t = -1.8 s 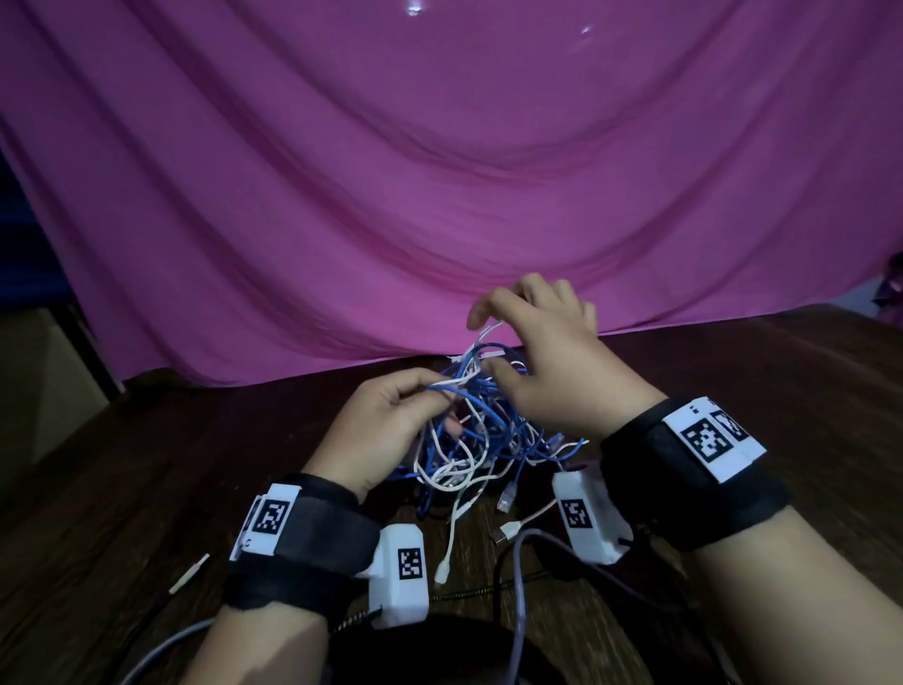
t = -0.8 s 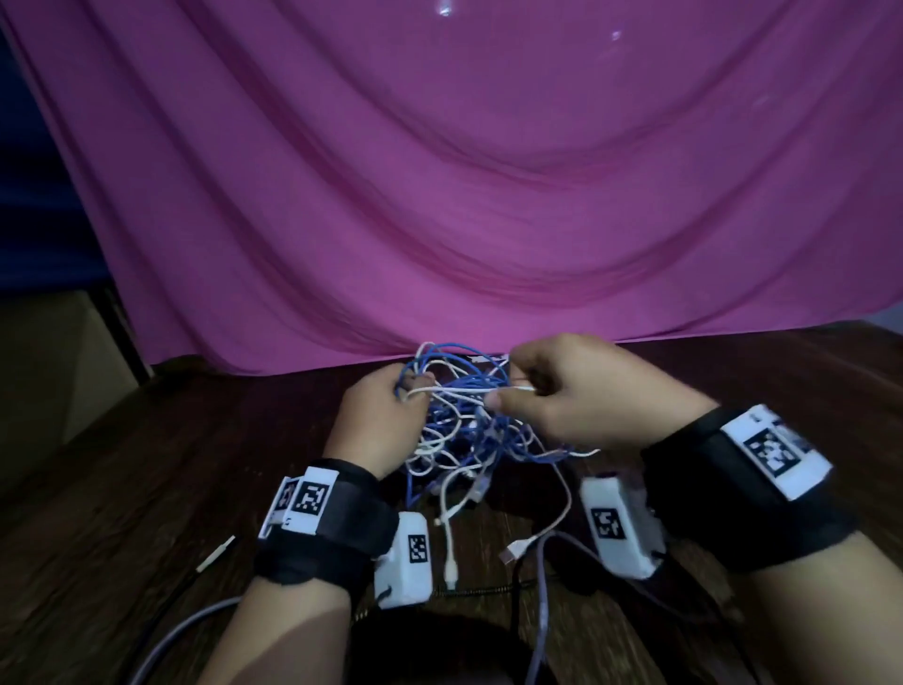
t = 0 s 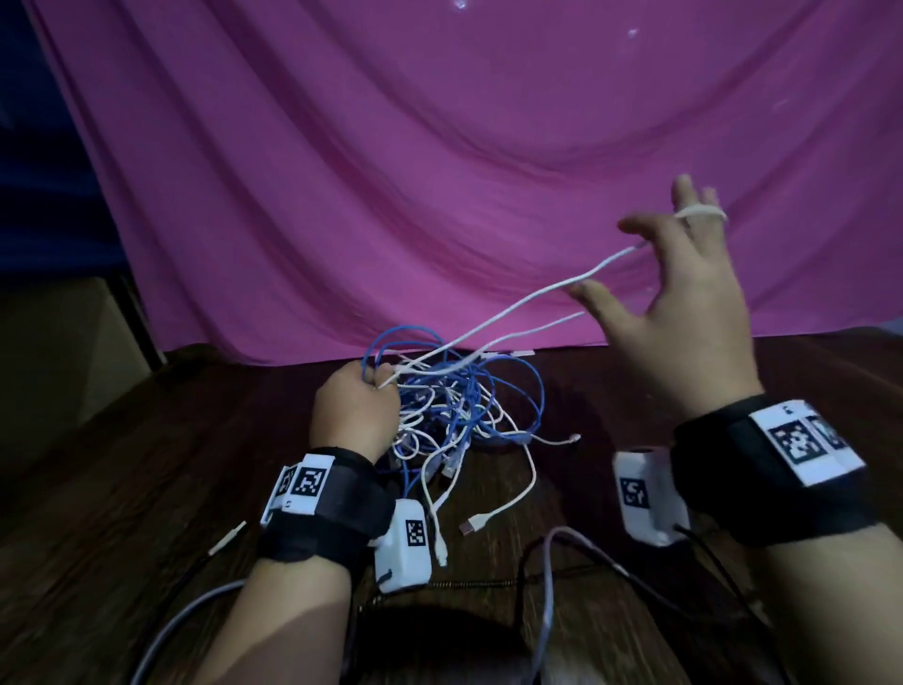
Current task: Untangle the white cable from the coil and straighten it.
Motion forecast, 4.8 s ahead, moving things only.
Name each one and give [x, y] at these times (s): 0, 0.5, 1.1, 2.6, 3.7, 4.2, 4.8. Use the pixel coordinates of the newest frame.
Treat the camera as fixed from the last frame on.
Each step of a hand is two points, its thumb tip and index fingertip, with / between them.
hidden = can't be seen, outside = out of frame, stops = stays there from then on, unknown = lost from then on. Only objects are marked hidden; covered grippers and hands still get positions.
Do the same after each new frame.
tangled bundle of blue and white cables: [446, 403] [464, 409] [482, 410] [486, 401] [492, 388] [483, 391] [493, 397]
white USB cable: [564, 284] [491, 373] hidden hidden hidden hidden hidden
left hand: [383, 363]/[379, 395] [430, 368]/[414, 386] [435, 375]/[456, 362] [478, 414]/[469, 441] [506, 427]/[499, 393] [444, 397]/[460, 387] [478, 389]/[487, 368]
right hand: [571, 287]/[615, 242] [543, 335]/[527, 295] [515, 363]/[531, 366] [541, 421]/[545, 441] [504, 408]/[503, 410] [522, 369]/[516, 370] [516, 347]/[520, 337]

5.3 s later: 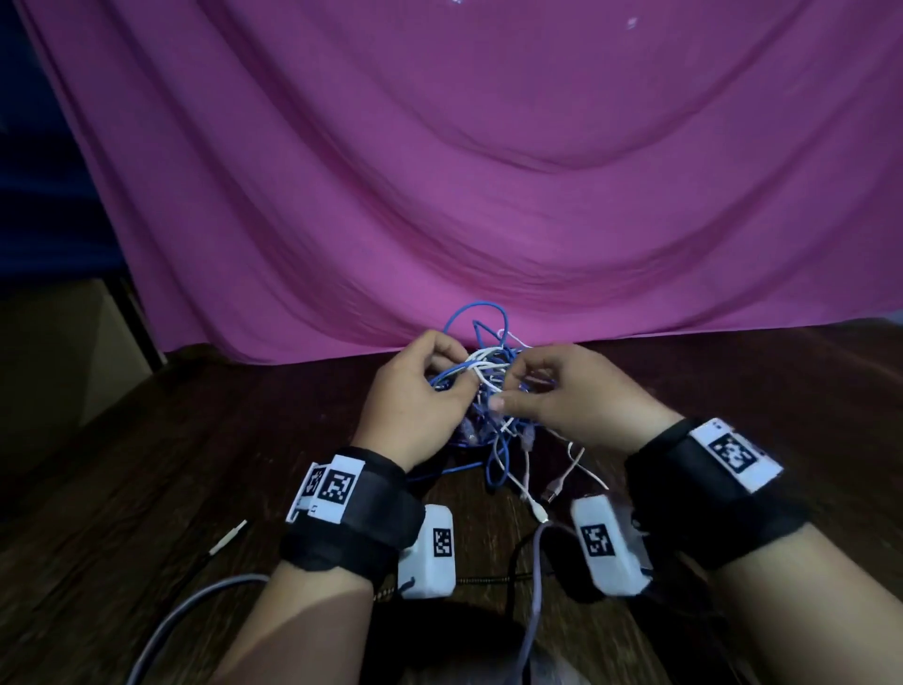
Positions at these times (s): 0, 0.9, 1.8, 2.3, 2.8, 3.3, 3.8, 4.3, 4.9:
tangled bundle of blue and white cables: [485, 395] [488, 397] [456, 395] [464, 398] [433, 391] [446, 394] [456, 395] [462, 408] [483, 418]
white USB cable: hidden hidden [566, 305] [474, 367] [634, 279] [444, 369] [479, 339] [515, 299] [561, 302]
left hand: [472, 374]/[467, 363] [483, 375]/[462, 381] [434, 350]/[423, 371] [436, 351]/[428, 366] [382, 346]/[378, 363] [404, 339]/[408, 353] [410, 335]/[409, 358] [408, 333]/[420, 331] [472, 357]/[492, 367]
right hand: [486, 400]/[513, 402] [482, 399]/[491, 358] [637, 329]/[646, 286] [498, 370]/[509, 384] [631, 283]/[613, 296] [513, 407]/[490, 381] [517, 356]/[531, 371] [567, 286]/[555, 299] [622, 256]/[601, 265]

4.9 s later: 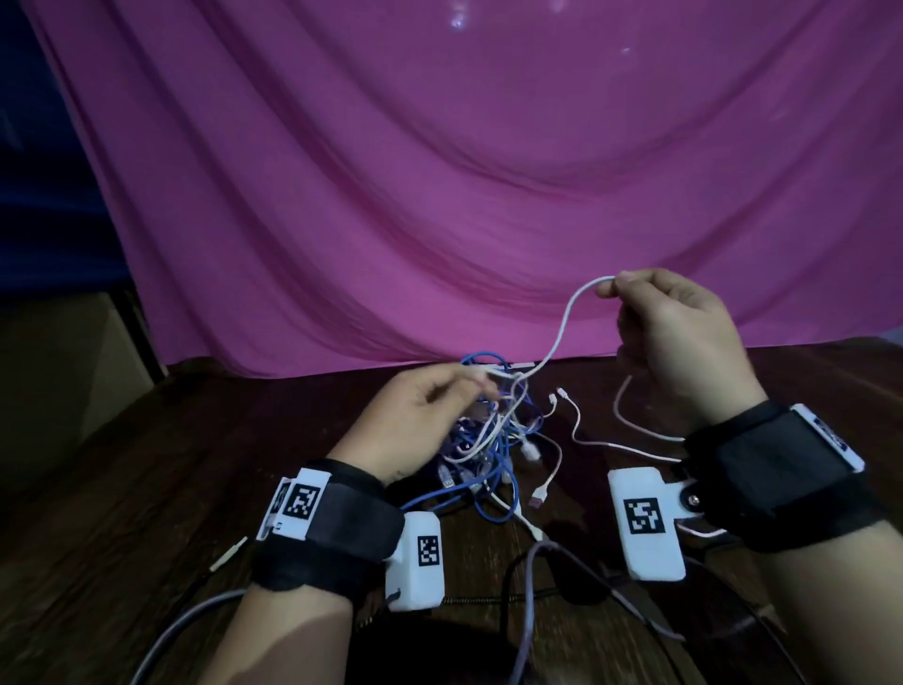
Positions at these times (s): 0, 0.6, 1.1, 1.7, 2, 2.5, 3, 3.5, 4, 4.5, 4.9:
tangled bundle of blue and white cables: [487, 435] [462, 433] [461, 438] [459, 431] [449, 440] [449, 440] [449, 440] [449, 440] [448, 440] [465, 375] [450, 393]
white USB cable: [564, 322] [543, 335] [458, 359] [633, 236] [531, 330] [500, 378] [542, 474] [572, 551] [542, 562] [515, 648] [568, 598]
left hand: [476, 375]/[496, 385] [400, 348]/[413, 357] [435, 351]/[447, 354] [428, 402]/[426, 400] [422, 285]/[436, 307] [110, 404]/[138, 452] [331, 596]/[333, 527] [313, 627]/[309, 622] [486, 517]/[474, 508] [494, 422]/[493, 398] [451, 503]/[460, 509]
right hand: [624, 278]/[603, 287] [629, 324]/[626, 321] [494, 427]/[493, 402] [642, 240]/[621, 259] [532, 332]/[539, 344] [694, 410]/[708, 416] [664, 506]/[693, 520] outside/[731, 667] [550, 612]/[516, 554] outside/[492, 655] [573, 463]/[559, 466]

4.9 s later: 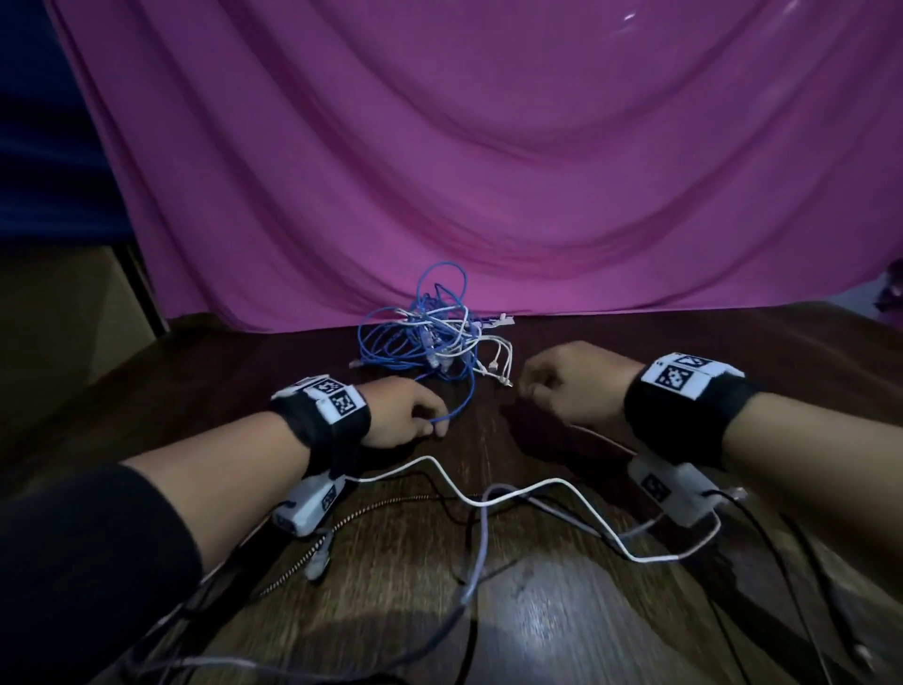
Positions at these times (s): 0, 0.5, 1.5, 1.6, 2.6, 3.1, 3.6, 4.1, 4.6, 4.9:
tangled bundle of blue and white cables: [433, 333] [442, 356] [431, 364] [448, 370] [433, 356] [419, 356] [447, 325] [440, 376] [456, 373] [462, 371]
off-white charging cable: hidden hidden [542, 307] [527, 284] [508, 374] [510, 335] [511, 292] [485, 372] [460, 360] [456, 354]
left hand: [432, 429]/[440, 433] [339, 399]/[359, 401] [369, 304]/[369, 298] [435, 306]/[437, 302] [427, 399]/[448, 361] [441, 422]/[447, 349] [433, 364]/[434, 380] [412, 354]/[424, 332] [389, 347]/[401, 334] [412, 376]/[411, 378]
right hand: [537, 391]/[526, 395] [522, 353]/[518, 360] [599, 307]/[605, 312] [582, 273]/[583, 272] [475, 313]/[475, 305] [436, 258]/[436, 270] [554, 292]/[561, 303] [528, 361]/[522, 366] [484, 367]/[487, 377] [497, 362]/[497, 373]

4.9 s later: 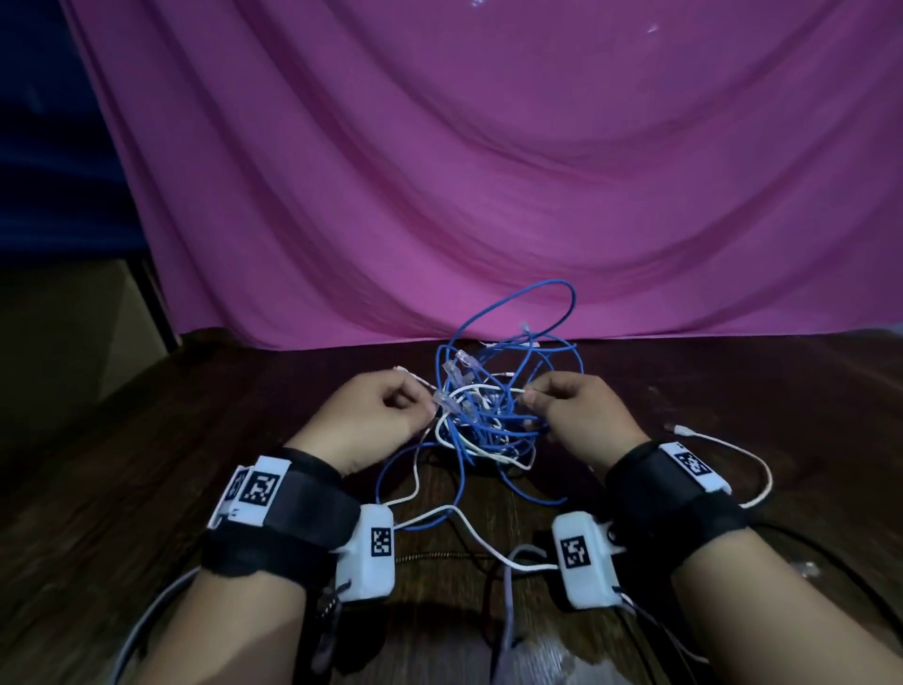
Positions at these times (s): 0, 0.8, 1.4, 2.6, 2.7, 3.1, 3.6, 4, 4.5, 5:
tangled bundle of blue and white cables: [487, 407] [485, 411] [486, 418] [500, 402] [490, 381] [499, 412] [502, 423] [502, 423] [502, 438] [488, 439]
off-white charging cable: [480, 387] [470, 367] [477, 355] [517, 295] [543, 291] [516, 360] [533, 388] [486, 446] [447, 490] [428, 478]
left hand: [431, 410]/[430, 414] [461, 371]/[467, 372] [464, 365]/[480, 376] [412, 363]/[430, 385] [399, 364]/[418, 383] [400, 354]/[420, 370] [407, 368]/[422, 387] [389, 358]/[412, 392] [448, 455]/[443, 474] [449, 475]/[430, 484]
right hand: [524, 395]/[525, 408] [480, 380]/[469, 361] [484, 371]/[480, 376] [595, 214]/[560, 271] [657, 172]/[616, 218] [582, 245]/[577, 268] [649, 380]/[656, 348] [619, 358]/[616, 373] [560, 429]/[575, 444] [528, 421]/[535, 451]

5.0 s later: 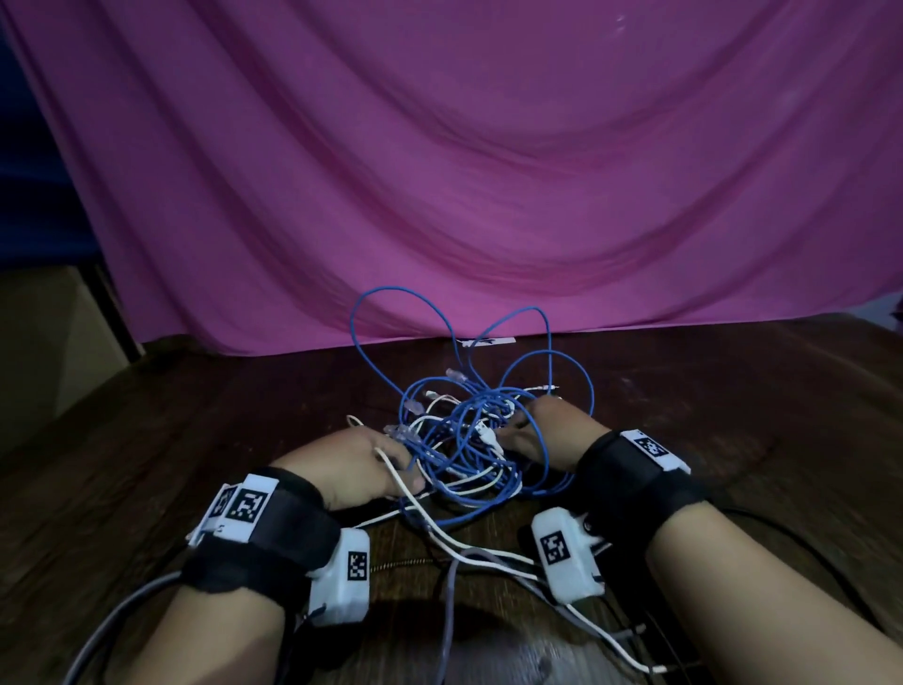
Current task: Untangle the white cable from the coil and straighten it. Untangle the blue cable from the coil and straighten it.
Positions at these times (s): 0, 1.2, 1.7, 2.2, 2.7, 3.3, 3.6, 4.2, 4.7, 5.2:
tangled bundle of blue and white cables: [463, 441] [464, 403] [470, 428] [422, 406] [451, 387] [466, 393] [457, 403] stops
off-white charging cable: [402, 484] [387, 467] [375, 462] [408, 327] [430, 243] [524, 232] [471, 275] [406, 330] [529, 528] [513, 526]
left hand: [423, 480]/[404, 491] [390, 416]/[385, 445] [370, 368]/[379, 395] [398, 335]/[395, 339] [331, 326]/[333, 343] [414, 376]/[415, 382] [331, 291]/[333, 294] [107, 382]/[118, 378] [472, 657]/[452, 476] [419, 646]/[418, 551]
right hand: [503, 420]/[511, 450] [565, 333]/[560, 341] [601, 307]/[626, 276] [400, 351]/[405, 396] [505, 265]/[493, 307] [513, 235]/[495, 257] [540, 258]/[527, 280] [593, 361]/[625, 379] [592, 634]/[576, 549] [618, 593]/[619, 542]

